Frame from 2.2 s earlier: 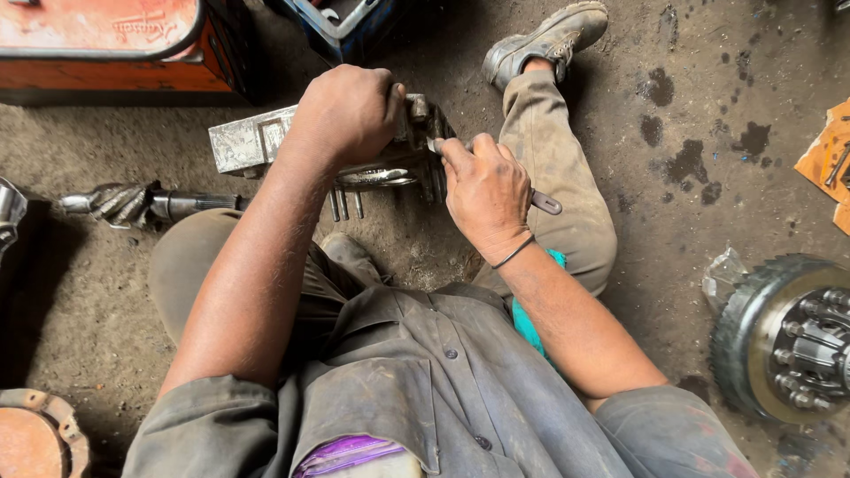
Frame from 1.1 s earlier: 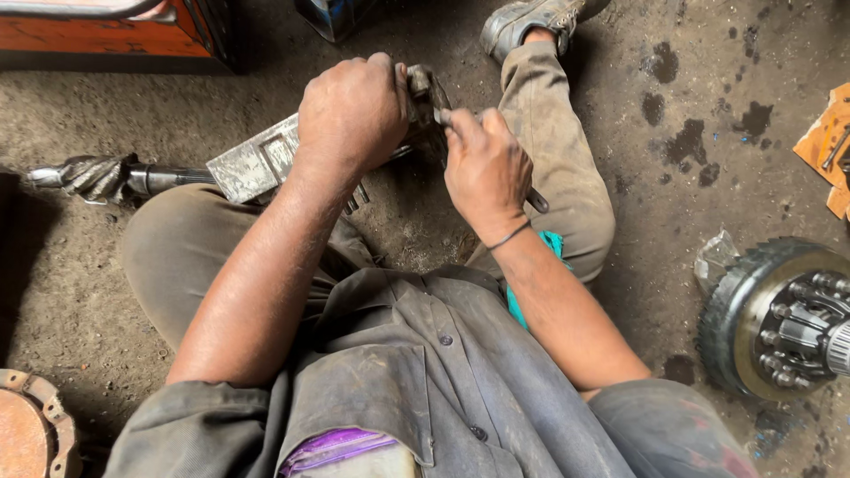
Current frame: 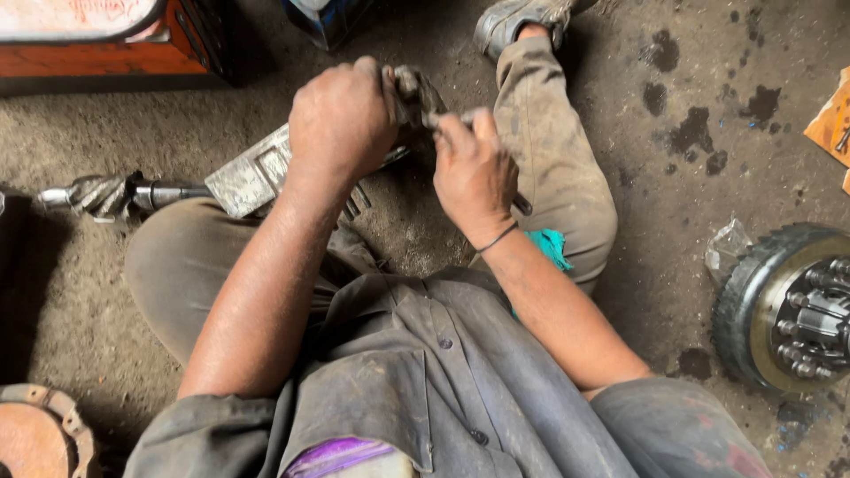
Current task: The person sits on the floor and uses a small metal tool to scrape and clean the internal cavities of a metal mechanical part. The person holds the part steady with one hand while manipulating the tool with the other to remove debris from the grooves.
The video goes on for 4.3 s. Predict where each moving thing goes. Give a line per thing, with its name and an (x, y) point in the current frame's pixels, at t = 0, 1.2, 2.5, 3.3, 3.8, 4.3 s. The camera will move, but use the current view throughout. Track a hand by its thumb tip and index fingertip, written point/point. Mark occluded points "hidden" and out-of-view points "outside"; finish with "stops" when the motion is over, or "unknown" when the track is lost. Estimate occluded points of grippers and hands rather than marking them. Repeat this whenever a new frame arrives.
small metal scraper tool: (478, 165) (465, 132) (493, 150) (513, 151) (485, 158) (477, 163)
left hand: (383, 72)/(363, 89) (372, 51)/(352, 79) (385, 67)/(365, 90) (387, 72)/(366, 87) (392, 82)/(371, 98) (398, 76)/(373, 94)
right hand: (438, 138)/(432, 124) (422, 99)/(420, 89) (461, 117)/(455, 108) (491, 115)/(483, 104) (461, 118)/(458, 110) (444, 125)/(440, 112)

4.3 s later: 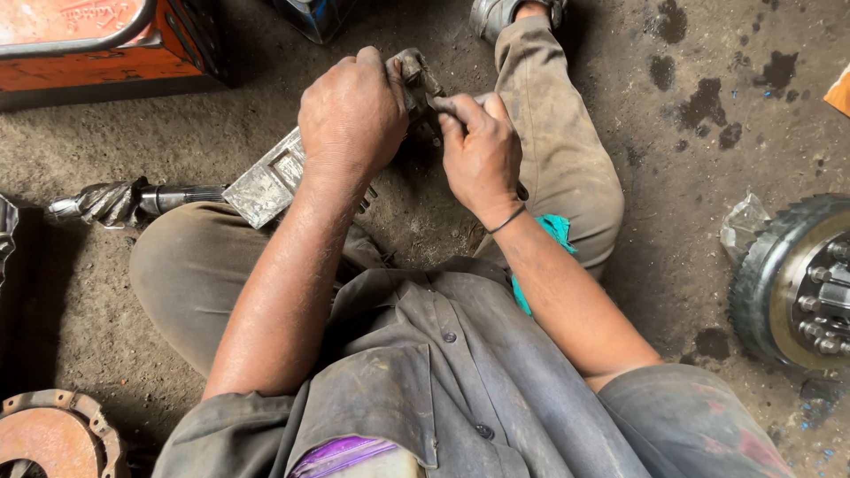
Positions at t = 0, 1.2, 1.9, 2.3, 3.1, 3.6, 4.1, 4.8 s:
small metal scraper tool: (479, 149) (487, 145) (484, 142) (479, 135) (478, 139) (470, 121) (482, 137) (478, 144)
left hand: (394, 63)/(370, 83) (390, 62)/(366, 80) (386, 53)/(366, 74) (379, 47)/(359, 71) (377, 52)/(359, 73) (368, 40)/(347, 65) (378, 50)/(358, 74) (380, 52)/(360, 75)
right hand: (443, 111)/(439, 97) (446, 108)/(444, 97) (443, 114)/(441, 104) (435, 101)/(434, 93) (439, 108)/(435, 96) (427, 89)/(424, 85) (442, 105)/(437, 94) (436, 115)/(432, 106)

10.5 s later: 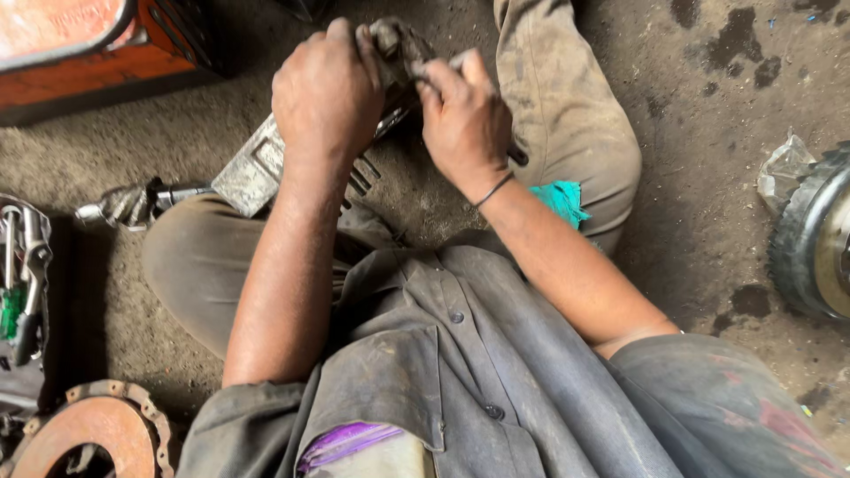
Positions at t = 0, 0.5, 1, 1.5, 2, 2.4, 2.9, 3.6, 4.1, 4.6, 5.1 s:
small metal scraper tool: (469, 114) (472, 114) (472, 114) (469, 111) (470, 113) (472, 115) (468, 108) (490, 128) (470, 98) (463, 131) (457, 130)
right hand: (422, 86)/(422, 80) (425, 88)/(424, 80) (426, 91)/(426, 82) (425, 88)/(425, 78) (423, 85)/(421, 76) (425, 86)/(425, 75) (418, 74)/(418, 67) (453, 95)/(448, 83) (427, 63)/(428, 58) (425, 116)/(413, 82) (418, 105)/(411, 83)

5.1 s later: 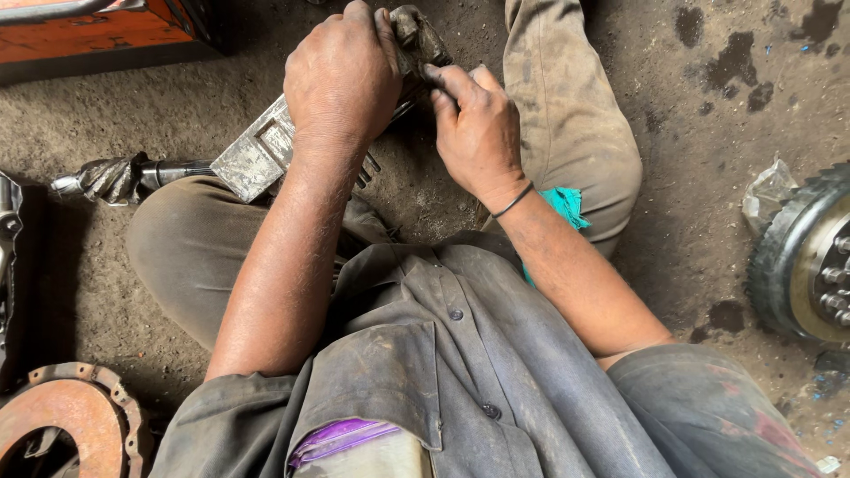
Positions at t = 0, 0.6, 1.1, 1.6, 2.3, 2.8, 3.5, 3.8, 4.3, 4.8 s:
left hand: (378, 13)/(360, 37) (378, 15)/(360, 39) (378, 15)/(359, 40) (378, 8)/(359, 34) (382, 8)/(360, 34) (389, 23)/(367, 50) (390, 28)/(368, 46) (388, 28)/(367, 54) (391, 29)/(370, 52) (390, 22)/(370, 46)
right hand: (439, 94)/(433, 70) (437, 85)/(431, 67) (442, 84)/(435, 66) (438, 84)/(431, 66) (435, 81)/(431, 69) (455, 74)/(450, 57) (440, 95)/(435, 82) (440, 95)/(431, 81) (438, 91)/(431, 84) (443, 89)/(432, 80)

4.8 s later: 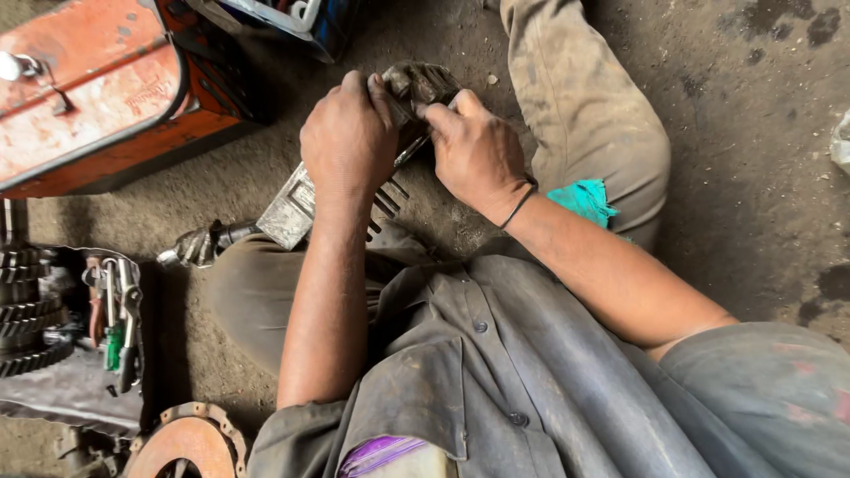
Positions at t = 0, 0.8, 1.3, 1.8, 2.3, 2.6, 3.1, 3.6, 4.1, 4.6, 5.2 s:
small metal scraper tool: (477, 147) (479, 139) (478, 138) (476, 139) (483, 121) (478, 129) (474, 146) (476, 140) (472, 137) (475, 135) (476, 144)
right hand: (439, 117)/(427, 112) (438, 111)/(425, 103) (434, 115)/(422, 104) (434, 114)/(426, 106) (440, 102)/(432, 90) (439, 110)/(427, 102) (434, 131)/(422, 119) (437, 126)/(425, 111) (434, 116)/(423, 102) stops

